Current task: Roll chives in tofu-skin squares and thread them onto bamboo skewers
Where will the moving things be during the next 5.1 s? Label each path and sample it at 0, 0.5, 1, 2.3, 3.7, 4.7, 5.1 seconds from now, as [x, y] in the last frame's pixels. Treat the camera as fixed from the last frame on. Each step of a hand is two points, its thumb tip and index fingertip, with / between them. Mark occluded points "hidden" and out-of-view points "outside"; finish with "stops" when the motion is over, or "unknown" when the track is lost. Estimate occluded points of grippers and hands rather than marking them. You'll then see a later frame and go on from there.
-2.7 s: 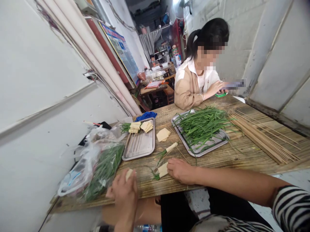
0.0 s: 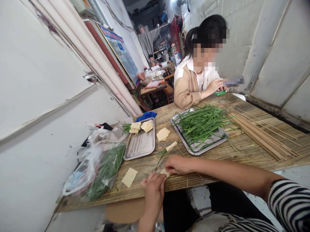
tofu-skin square: [165, 173] [165, 173] [162, 173] [161, 171] [156, 159] [163, 157] [163, 157]
tofu-skin chive roll: [171, 146] [171, 146] [171, 146] [171, 146] [174, 163] [174, 167] [175, 167]
bamboo skewer: [182, 153] [182, 153] [182, 153] [182, 153] [185, 164] [184, 166] [184, 167]
left hand: [164, 177]/[168, 177] [162, 177]/[165, 174] [163, 175]/[165, 177] [160, 172]/[164, 173] [154, 162]/[155, 161] [162, 160]/[165, 159] [162, 160]/[165, 159]
right hand: [170, 173]/[170, 174] [171, 175]/[174, 175] [167, 176]/[170, 174] [165, 172]/[168, 171] [195, 171]/[188, 167] [194, 173]/[189, 172] [194, 173]/[190, 173]

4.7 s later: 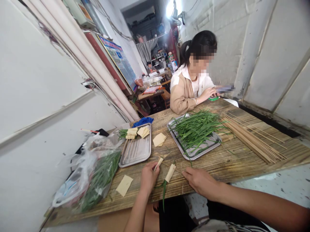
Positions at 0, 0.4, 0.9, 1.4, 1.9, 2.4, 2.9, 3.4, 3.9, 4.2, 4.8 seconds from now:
tofu-skin square: [159, 163] [159, 163] [159, 163] [159, 165] [165, 152] stops
small bunch of chives: [162, 160] [162, 160] [163, 159] [162, 158] [161, 159] [159, 160] [154, 165] stops
tofu-skin chive roll: [170, 173] [171, 173] [169, 172] [163, 168] [167, 153] [167, 154] [167, 155] [167, 155] [167, 155] [167, 155] hidden
bamboo skewer: [179, 172] [179, 172] [178, 171] [171, 167] [172, 156] [184, 168] stops
tofu-skin square: [159, 139] [159, 139] [159, 139] [159, 139] [159, 139] [157, 140] [156, 140] [156, 141] [168, 179] [164, 177] [171, 179]
left hand: [158, 166]/[161, 165] [158, 166]/[161, 165] [158, 166]/[161, 165] [159, 166]/[162, 166] [165, 155]/[165, 151] [160, 166]/[158, 157] [151, 180]/[149, 172] [149, 183]/[144, 174] [163, 193]/[168, 186] [161, 191]/[164, 184] [183, 142]/[186, 133]
right hand: [189, 179]/[185, 178] [189, 179]/[186, 178] [188, 177]/[185, 177] [178, 172]/[175, 172] [178, 162]/[176, 161] [161, 142]/[162, 142] [161, 142]/[160, 142] [158, 143]/[158, 143] [182, 157]/[184, 159] [190, 133]/[191, 134] [187, 133]/[187, 134]

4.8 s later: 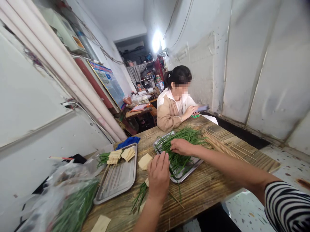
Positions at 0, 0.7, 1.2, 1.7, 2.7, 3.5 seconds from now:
small bunch of chives: [169, 149] [168, 150] [166, 148] [171, 154] [168, 162] [160, 173]
left hand: [167, 163]/[169, 153] [166, 155]/[169, 154] [167, 148]/[170, 144] [170, 150]/[175, 148] [169, 158]/[171, 163] [164, 161]/[165, 166]
right hand: [172, 152]/[172, 153] [171, 151]/[170, 153] [165, 145]/[169, 147] [170, 150]/[171, 151] [174, 150]/[173, 152] [168, 191]/[159, 184]

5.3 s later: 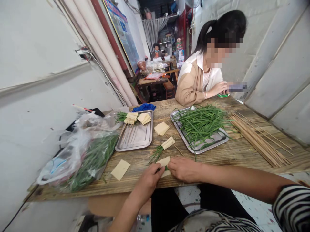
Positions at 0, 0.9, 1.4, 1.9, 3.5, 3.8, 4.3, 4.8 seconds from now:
small bunch of chives: [165, 168] [161, 169] [155, 175] hidden hidden hidden hidden hidden
left hand: [162, 173]/[167, 170] [163, 173]/[167, 170] [162, 171]/[164, 170] [158, 178]/[165, 172] [162, 173]/[164, 171] [162, 169]/[164, 173] [161, 172]/[162, 168] [160, 168]/[161, 173]
right hand: [172, 172]/[173, 172] [170, 168]/[172, 168] [169, 170]/[170, 169] [167, 167]/[167, 167] unknown

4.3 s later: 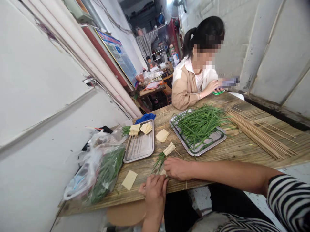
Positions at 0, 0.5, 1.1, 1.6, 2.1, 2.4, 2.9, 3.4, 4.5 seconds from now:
tofu-skin square: [168, 148] [168, 148] [168, 148] [168, 148] [168, 148] [168, 148] [168, 148] [171, 158] [172, 164]
small bunch of chives: [158, 160] [158, 160] [158, 160] [158, 160] [158, 160] [158, 160] [160, 159] [165, 174] [166, 180]
tofu-skin chive roll: [170, 150] [170, 150] [170, 150] [170, 150] [170, 150] [170, 150] [171, 151] [174, 160] [175, 165]
bamboo skewer: [179, 155] [179, 155] [179, 155] [179, 155] [179, 155] [179, 155] [176, 151] [180, 159] [181, 164]
tofu-skin square: [163, 173] [163, 173] [164, 172] [164, 172] [163, 172] [163, 170] [165, 167] [145, 163] [162, 156]
small bunch of chives: hidden hidden hidden hidden hidden hidden [171, 162] hidden [167, 153]
left hand: [164, 177]/[165, 174] [163, 174]/[166, 178] [164, 174]/[166, 176] [163, 175]/[165, 174] [160, 174]/[163, 171] [163, 175]/[165, 171] [164, 172]/[165, 171] [143, 168]/[143, 167] [161, 158]/[162, 157]

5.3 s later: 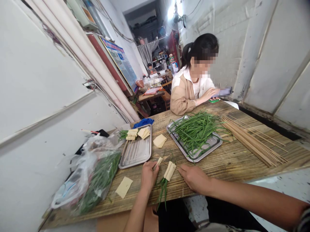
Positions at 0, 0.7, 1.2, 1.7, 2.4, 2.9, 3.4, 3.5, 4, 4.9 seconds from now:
tofu-skin square: [168, 169] [162, 166] [164, 158] [167, 155] stops
small bunch of chives: [162, 186] [157, 181] hidden hidden [158, 167] stops
tofu-skin chive roll: [171, 172] [165, 168] [166, 160] [168, 157] stops
bamboo skewer: [177, 169] [170, 165] [171, 159] [187, 169] stops
tofu-skin square: [159, 162] [160, 163] [162, 157] [165, 153] stops
small bunch of chives: [164, 159] [156, 180] [159, 171] [162, 163] [156, 166] stops
tofu-skin square: [160, 141] [160, 141] [160, 141] [159, 141] [154, 141] [165, 179] [164, 181] [164, 182] [160, 180] [160, 180]
left hand: [158, 164]/[160, 163] [158, 164]/[161, 164] [164, 161]/[160, 154] [164, 163]/[159, 153] [148, 181]/[140, 172] [161, 196]/[165, 187] unknown
right hand: [186, 176]/[181, 174] [177, 170]/[174, 170] [176, 165]/[174, 164] [164, 143]/[165, 143] [155, 139]/[156, 141] [183, 157]/[186, 158] [193, 132]/[194, 133] stops

